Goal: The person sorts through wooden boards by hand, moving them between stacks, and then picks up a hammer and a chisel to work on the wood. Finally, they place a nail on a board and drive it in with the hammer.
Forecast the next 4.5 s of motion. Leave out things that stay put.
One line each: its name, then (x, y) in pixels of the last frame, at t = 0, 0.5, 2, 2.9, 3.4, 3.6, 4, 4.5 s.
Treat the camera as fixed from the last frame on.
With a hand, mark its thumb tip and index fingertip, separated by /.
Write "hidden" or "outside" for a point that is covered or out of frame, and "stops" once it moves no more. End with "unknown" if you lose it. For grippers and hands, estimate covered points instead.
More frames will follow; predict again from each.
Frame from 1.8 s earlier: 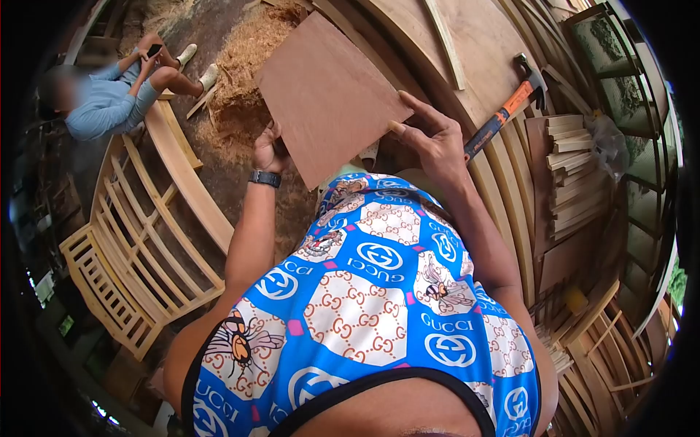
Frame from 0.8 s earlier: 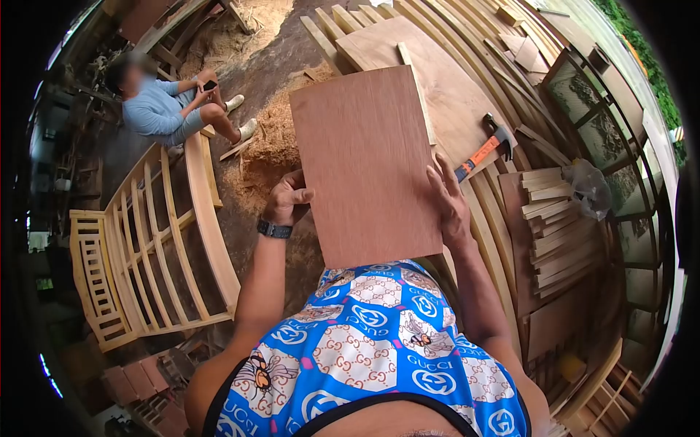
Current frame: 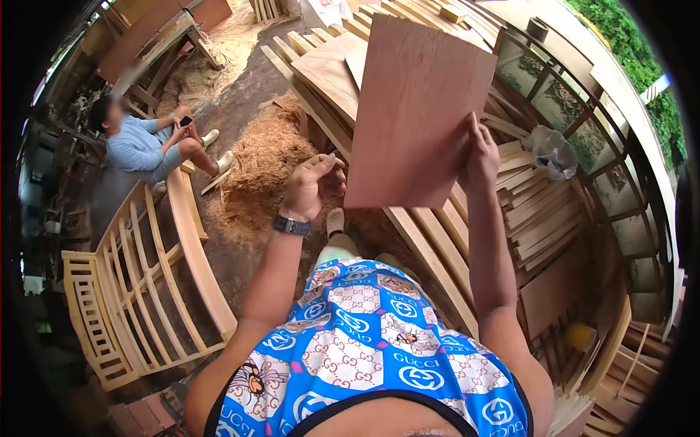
reddish-brown plywood panel: (418, 111) (432, 106) (473, 128) (463, 111) stops
left hand: (326, 154)/(339, 163) (372, 147)/(373, 149) (422, 91)/(410, 83) (397, 91)/(374, 78) (389, 91)/(373, 78) (383, 89)/(372, 79) stops
right hand: (470, 120)/(460, 122) (461, 76)/(465, 70) (474, 199)/(473, 201) (476, 177)/(476, 179) (475, 179)/(476, 181) (474, 181)/(474, 186) (475, 184)/(482, 182) (477, 183)/(477, 187)

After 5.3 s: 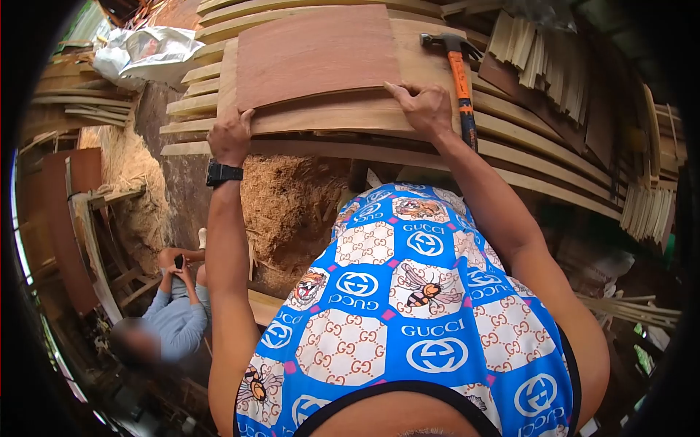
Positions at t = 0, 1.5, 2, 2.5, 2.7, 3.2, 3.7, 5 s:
reddish-brown plywood panel: (317, 51) (255, 67) (260, 84) (224, 66) (257, 34) (336, 156) (323, 107) (278, 75)
left hand: (252, 108)/(238, 114) (256, 100)/(234, 109) (242, 112)/(228, 118) (234, 94)/(177, 121) (265, 77)/(262, 77) (315, 57)/(315, 52) (207, 109)/(204, 102) (209, 127)/(227, 124)
right hand: (391, 87)/(398, 92) (397, 81)/(406, 93) (373, 124)/(387, 126) (362, 150)/(383, 132) (367, 153)/(380, 131) (414, 35)/outside (431, 57)/(414, 51) (430, 37)/(412, 30)

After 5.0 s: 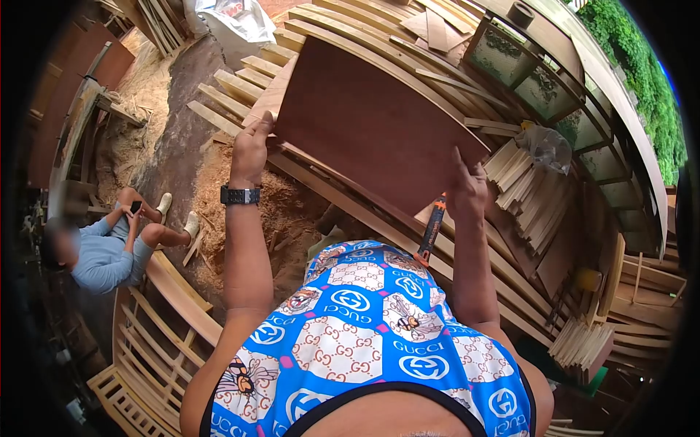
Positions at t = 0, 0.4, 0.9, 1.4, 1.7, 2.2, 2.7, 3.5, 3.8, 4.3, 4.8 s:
reddish-brown plywood panel: (372, 126) (334, 170) (374, 159) (342, 95) (340, 114) (348, 119) (345, 121) (314, 113) stops
left hand: (271, 117)/(282, 124) (236, 129)/(260, 105) (276, 147)/(285, 130) (354, 150)/(387, 152) (335, 163)/(355, 162) (277, 123)/(260, 120) (285, 119)/(270, 113) (402, 166)/(401, 159) (356, 176)/(352, 171) (343, 196)/(339, 192) (336, 216)/(330, 212)
right hand: (461, 155)/(452, 143) (419, 220)/(408, 205) (450, 177)/(461, 137) (390, 116)/(383, 115) (395, 111)/(398, 113) (399, 102)/(405, 102) (414, 111)/(428, 99) (538, 153)/(536, 150) (516, 137)/(516, 135) (506, 122)/(505, 121) (484, 114)/(483, 113)

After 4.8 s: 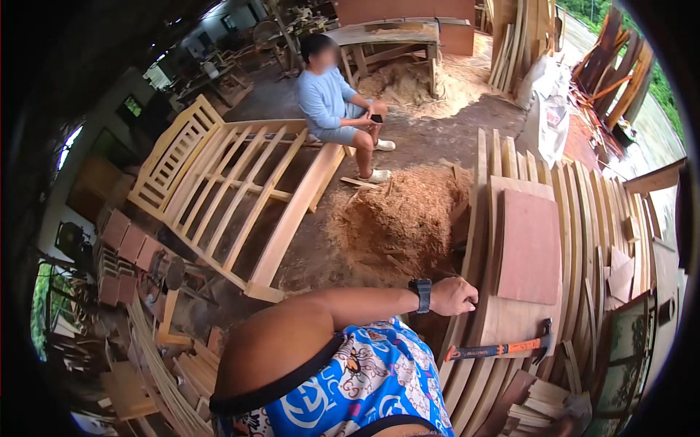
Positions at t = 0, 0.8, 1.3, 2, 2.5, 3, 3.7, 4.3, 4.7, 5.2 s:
claw hammer with orange and black handle: (505, 349) (505, 349) (505, 349) (505, 349) (505, 349) (505, 349) (511, 348) (514, 341) (520, 344) (496, 335)
single small nail: hidden hidden hidden hidden hidden hidden hidden (522, 259) (512, 280) (511, 279)
left hand: (471, 306)/(471, 301) (452, 306)/(453, 299) (456, 303)/(458, 298) (475, 268)/(478, 265) (504, 232)/(505, 233) (533, 237)/(536, 237) (546, 262)/(542, 256) (522, 261)/(522, 261) (511, 282)/(512, 282) (510, 279)/(512, 279)
right hand: (576, 379)/(577, 378) (581, 407)/(582, 405) (572, 432)/(573, 430) (570, 318)/(569, 313) (531, 245)/(534, 244) (535, 256)/(540, 253) (503, 345)/(510, 352) (486, 342)/(486, 347) (500, 338)/(496, 341) (476, 329)/(473, 333)

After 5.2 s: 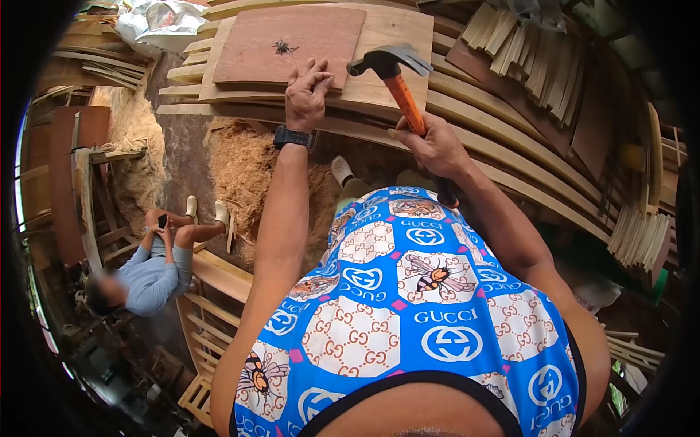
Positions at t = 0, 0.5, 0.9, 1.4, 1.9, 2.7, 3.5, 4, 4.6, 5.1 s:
reddish-brown plywood panel: (290, 46) (290, 46) (290, 46) (290, 46) (290, 46) (281, 51) (272, 54) (266, 55) (259, 55) (236, 59)
claw hammer with orange and black handle: (411, 113) (376, 100) (358, 95) (371, 85) (365, 57) stops
left hand: (331, 79)/(332, 76) (331, 79)/(329, 75) (333, 82)/(331, 79) (327, 84)/(328, 81) (318, 89)/(314, 66) (313, 88)/(310, 72) (306, 91)/(307, 82) (297, 91)/(301, 83) (305, 92)/(292, 86) (289, 96)/(274, 92)
right hand: (396, 135)/(402, 138) (388, 121)/(382, 90) (387, 121)/(370, 82) (384, 99)/(389, 69) (363, 62)/(365, 60) (334, 53)/(332, 60) (324, 57)/(324, 62) (315, 57)/(315, 64) (307, 59)/(309, 65) (300, 62)/(303, 67)

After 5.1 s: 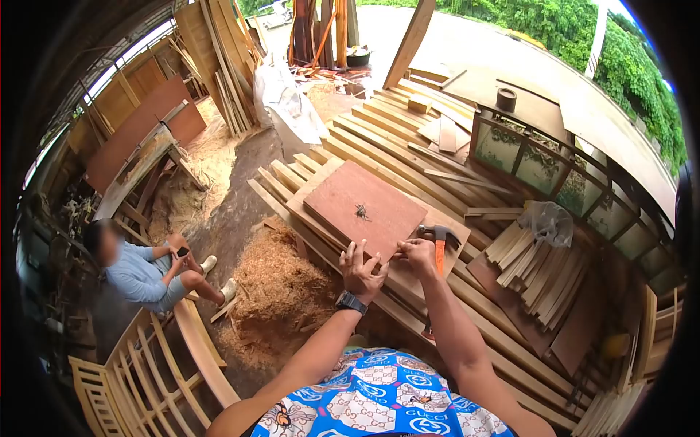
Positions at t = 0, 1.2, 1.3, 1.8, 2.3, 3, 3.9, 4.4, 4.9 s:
claw hammer with orange and black handle: (439, 268) (440, 276) (447, 275) (416, 283) (420, 289) (423, 285) (436, 288) (437, 294) (437, 299)
left hand: (384, 264)/(376, 254) (376, 259)/(377, 252) (377, 258)/(378, 251) (368, 260)/(375, 253) (368, 264)/(377, 255) (371, 263)/(379, 253) (370, 240)/(371, 235) (368, 225)/(364, 224) (308, 221)/(309, 216)
right hand: (399, 241)/(398, 244) (435, 295)/(435, 302) (434, 296)/(434, 300) (413, 303)/(421, 271) (415, 310)/(413, 280) (419, 303)/(417, 275) (433, 309)/(438, 281) (428, 311)/(436, 286) (417, 308)/(437, 288)

